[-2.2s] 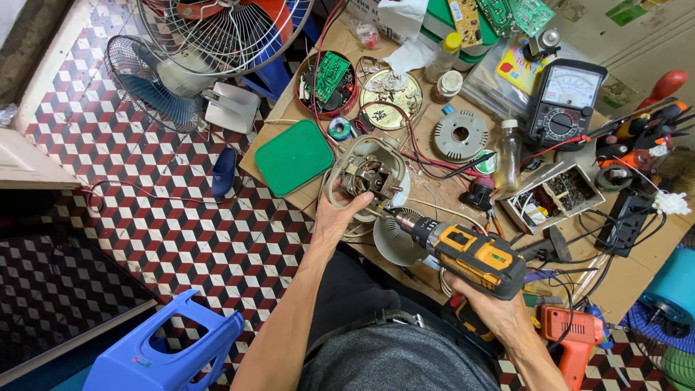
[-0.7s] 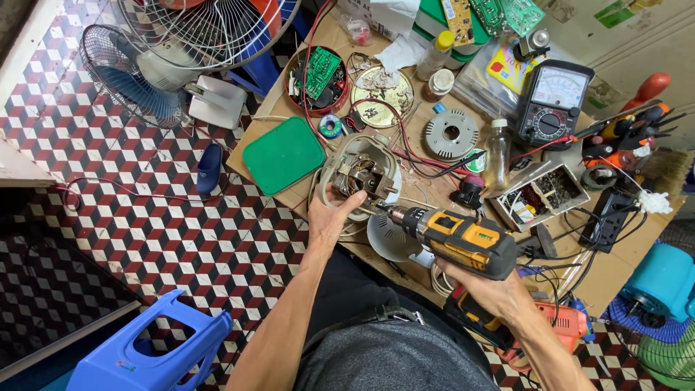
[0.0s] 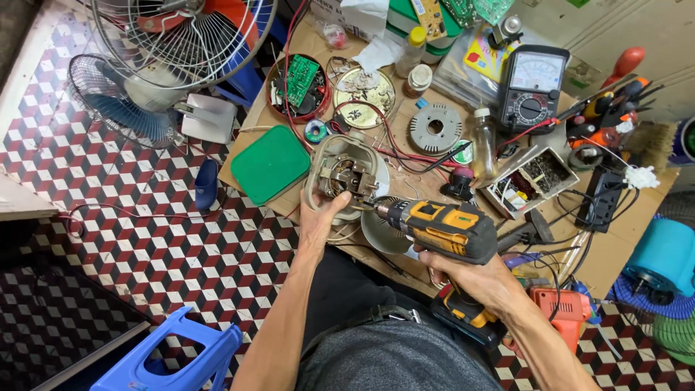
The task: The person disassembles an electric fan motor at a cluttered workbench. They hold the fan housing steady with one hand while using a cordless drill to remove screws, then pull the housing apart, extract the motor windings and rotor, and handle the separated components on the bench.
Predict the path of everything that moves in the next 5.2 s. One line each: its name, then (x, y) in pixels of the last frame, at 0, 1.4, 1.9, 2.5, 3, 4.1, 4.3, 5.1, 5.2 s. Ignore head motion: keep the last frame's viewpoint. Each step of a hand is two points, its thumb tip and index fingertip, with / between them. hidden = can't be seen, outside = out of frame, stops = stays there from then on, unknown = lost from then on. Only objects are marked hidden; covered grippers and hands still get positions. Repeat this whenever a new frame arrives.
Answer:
yellow and black cordless drill: (445, 229) (438, 236) (429, 249) (448, 229) (438, 234) (436, 234) (441, 234) (452, 206) (451, 206)
left hand: (347, 197)/(325, 179) (341, 160)/(331, 154) (339, 162)/(330, 165) (340, 162)/(334, 171) (338, 163)/(331, 170) (336, 159)/(330, 172) (335, 159)/(331, 171) (335, 159)/(332, 165) (335, 159)/(333, 166)
right hand: (420, 258)/(422, 253) (422, 262)/(417, 254) (416, 273)/(420, 239) (421, 253)/(422, 250) (416, 257)/(420, 253) (415, 258)/(418, 251) (421, 260)/(425, 248) (430, 229)/(424, 217) (429, 228)/(422, 218)

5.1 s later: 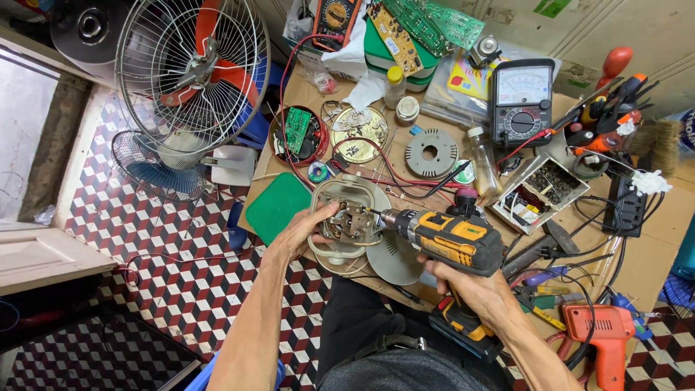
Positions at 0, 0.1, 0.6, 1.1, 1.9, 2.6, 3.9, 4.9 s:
yellow and black cordless drill: (452, 240) (451, 239) (450, 221) (444, 221) (452, 220) (472, 233) (592, 306) (574, 298)
fan motor with beige housing: (347, 220) (348, 220) (350, 220) (347, 222) (349, 223) (352, 221) (353, 210) (331, 209)
left hand: (334, 204)/(336, 205) (334, 204)/(337, 206) (337, 208)/(337, 207) (335, 209)/(337, 210) (334, 209)/(334, 208) (340, 224)/(339, 209) (337, 210)/(340, 200) (340, 229)/(324, 209)
right hand: (431, 266)/(425, 253) (431, 265)/(424, 254) (429, 250)/(434, 250) (426, 249)/(428, 238) (432, 251)/(436, 249) (443, 262)/(438, 251) (591, 286)/(574, 271) (340, 207)/(350, 203)

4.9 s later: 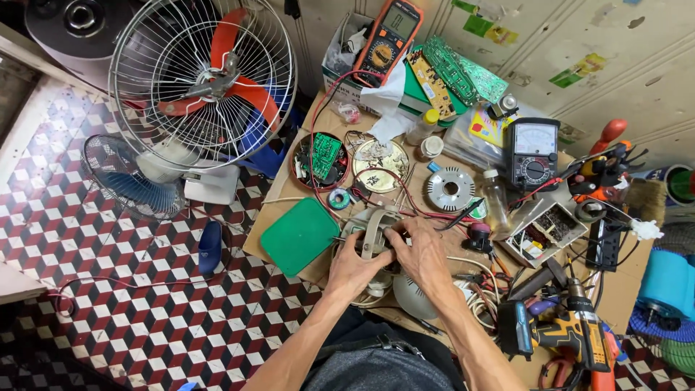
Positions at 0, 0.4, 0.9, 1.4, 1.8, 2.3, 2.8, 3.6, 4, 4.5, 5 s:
fan motor with beige housing: (376, 236) (375, 234) (384, 240) (388, 244) stops
left hand: (390, 257)/(361, 235) (389, 256)/(362, 231) (390, 251)/(363, 233) (390, 260)/(373, 230) (391, 258)/(374, 230) (391, 253)/(372, 228) (393, 255)/(370, 226) (389, 251)/(377, 237) (390, 248)/(378, 235) (382, 241)/(375, 247) (382, 241)/(378, 249)
right hand: (390, 235)/(396, 231) (394, 237)/(397, 231) (431, 227)/(432, 222) (403, 231)/(408, 241) (411, 236)/(408, 241) (435, 244)/(436, 250) (417, 159)/(419, 156) (412, 271)/(415, 260) (410, 274)/(407, 268) (411, 267)/(411, 264) (442, 258)/(443, 251)

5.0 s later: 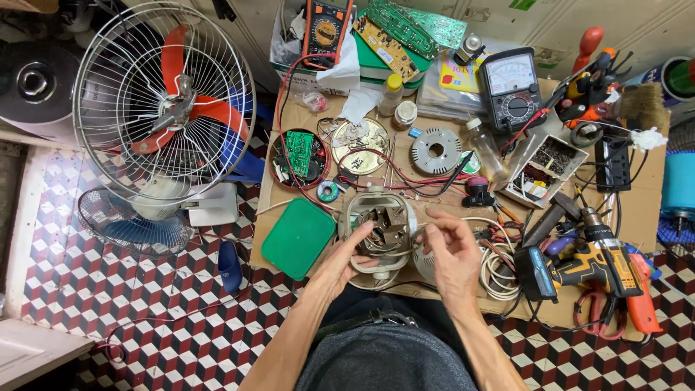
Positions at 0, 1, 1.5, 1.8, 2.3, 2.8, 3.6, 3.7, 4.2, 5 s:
left hand: (367, 227)/(369, 233) (375, 233)/(364, 230) (380, 234)/(363, 231) (381, 234)/(349, 229) (378, 232)/(349, 231) (376, 230)/(348, 233) (380, 237)/(346, 236) (378, 236)/(350, 232) (395, 243)/(346, 225) (359, 257)/(343, 241)
right hand: (430, 229)/(430, 220) (395, 265)/(383, 256) (397, 266)/(386, 254) (408, 265)/(390, 250) (412, 266)/(390, 248) (396, 256)/(385, 235) (379, 149)/(381, 129) (386, 154)/(389, 135) (405, 240)/(417, 220) (374, 266)/(380, 210)

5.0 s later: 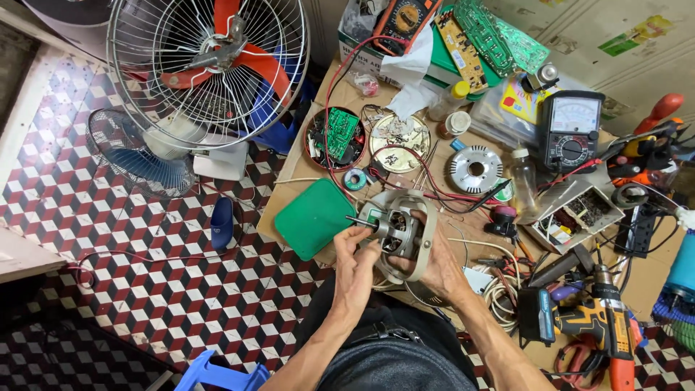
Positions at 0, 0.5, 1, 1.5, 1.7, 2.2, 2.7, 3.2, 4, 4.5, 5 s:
left hand: (380, 251)/(366, 230) (405, 248)/(380, 212) (408, 251)/(381, 222) (393, 243)/(385, 223) (395, 244)/(386, 225) (391, 244)/(386, 226) (372, 228)/(377, 221) (368, 225)/(375, 218) (365, 223)/(370, 222) (362, 224)/(373, 220) (358, 226)/(367, 217)

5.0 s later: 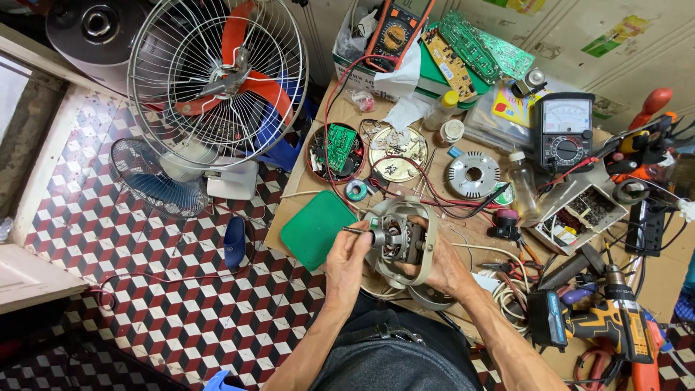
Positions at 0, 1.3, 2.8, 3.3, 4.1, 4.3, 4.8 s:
left hand: (358, 233)/(367, 224) (380, 245)/(377, 223) (390, 265)/(384, 225) (395, 270)/(380, 231) (389, 264)/(388, 258) (385, 262)/(384, 257) (383, 263)/(384, 256)
right hand: (398, 270)/(411, 220) (397, 268)/(409, 216) (394, 269)/(401, 217) (398, 264)/(403, 218) (416, 273)/(421, 217) (479, 270)/(476, 262) (443, 317)/(466, 278)

